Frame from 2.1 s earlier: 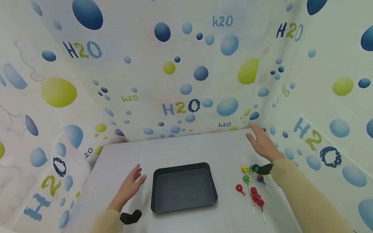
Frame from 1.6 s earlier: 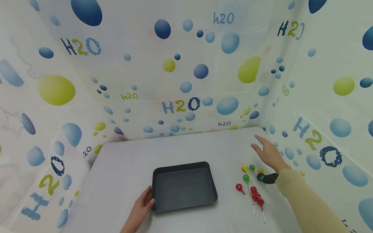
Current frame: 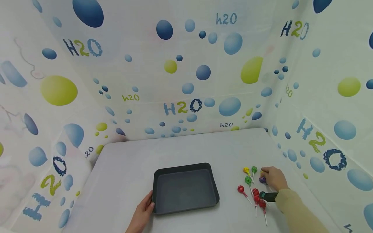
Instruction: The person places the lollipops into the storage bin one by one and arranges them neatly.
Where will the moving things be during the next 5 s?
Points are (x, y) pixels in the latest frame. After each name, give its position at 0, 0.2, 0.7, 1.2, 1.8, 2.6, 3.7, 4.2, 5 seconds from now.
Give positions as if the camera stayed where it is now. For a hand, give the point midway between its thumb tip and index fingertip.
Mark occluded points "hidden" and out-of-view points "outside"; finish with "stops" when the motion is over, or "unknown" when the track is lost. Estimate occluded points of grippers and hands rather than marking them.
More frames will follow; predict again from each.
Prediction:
yellow lollipop: (262, 172) (263, 171) (260, 159) (237, 155) (200, 163) (168, 177) (164, 179) stops
right hand: (257, 172) (258, 170) (254, 158) (232, 153) (194, 160) (161, 177) stops

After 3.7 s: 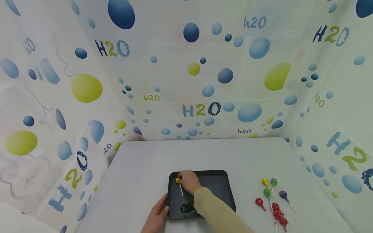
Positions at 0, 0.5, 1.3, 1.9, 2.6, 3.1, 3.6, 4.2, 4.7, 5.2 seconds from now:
green lollipop: (274, 183) (274, 183) (274, 183) (274, 183) (274, 183) (274, 183) (274, 183) (272, 183) (273, 181) (271, 170)
right hand: (173, 179) (172, 179) (174, 179) (178, 175) (218, 161) (256, 163) (270, 176) (265, 180) (267, 178) (264, 168)

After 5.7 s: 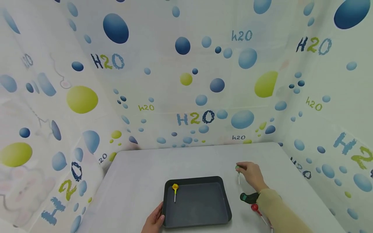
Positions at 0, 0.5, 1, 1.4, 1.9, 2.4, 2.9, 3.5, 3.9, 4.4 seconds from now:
green lollipop: (238, 170) (207, 174) (187, 185) (182, 189) stops
right hand: (232, 167) (200, 171) (181, 183) (176, 188) (175, 189) (175, 189) (176, 187) (178, 186) (181, 184) (209, 175)

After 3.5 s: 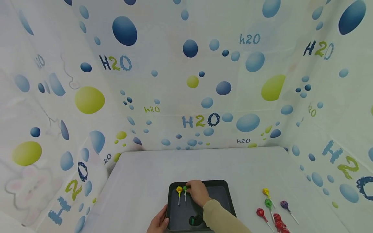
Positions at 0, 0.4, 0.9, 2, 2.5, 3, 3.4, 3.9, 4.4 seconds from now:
purple lollipop: (285, 205) (285, 205) (285, 205) (285, 205) (285, 205) (283, 203) (281, 191) (245, 175) (204, 185)
right hand: (182, 188) (186, 187) (214, 178) (277, 199) (277, 202) (276, 202) (274, 189) (239, 173) (198, 183)

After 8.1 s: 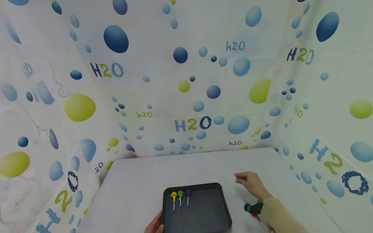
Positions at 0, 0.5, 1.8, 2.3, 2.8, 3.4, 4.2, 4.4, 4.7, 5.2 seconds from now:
yellow lollipop: (259, 194) (259, 194) (258, 192) (254, 181) (223, 178) (199, 189) (195, 193) stops
right hand: (231, 178) (258, 182) (254, 191) (248, 181) (217, 177) (193, 188) (190, 192) stops

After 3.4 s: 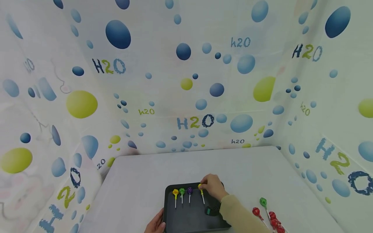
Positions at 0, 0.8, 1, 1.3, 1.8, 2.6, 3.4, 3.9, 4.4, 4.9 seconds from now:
right hand: (195, 187) (191, 190) (192, 190) (193, 190) (193, 189) (200, 186) (251, 180) (259, 197) (259, 200) (257, 200)

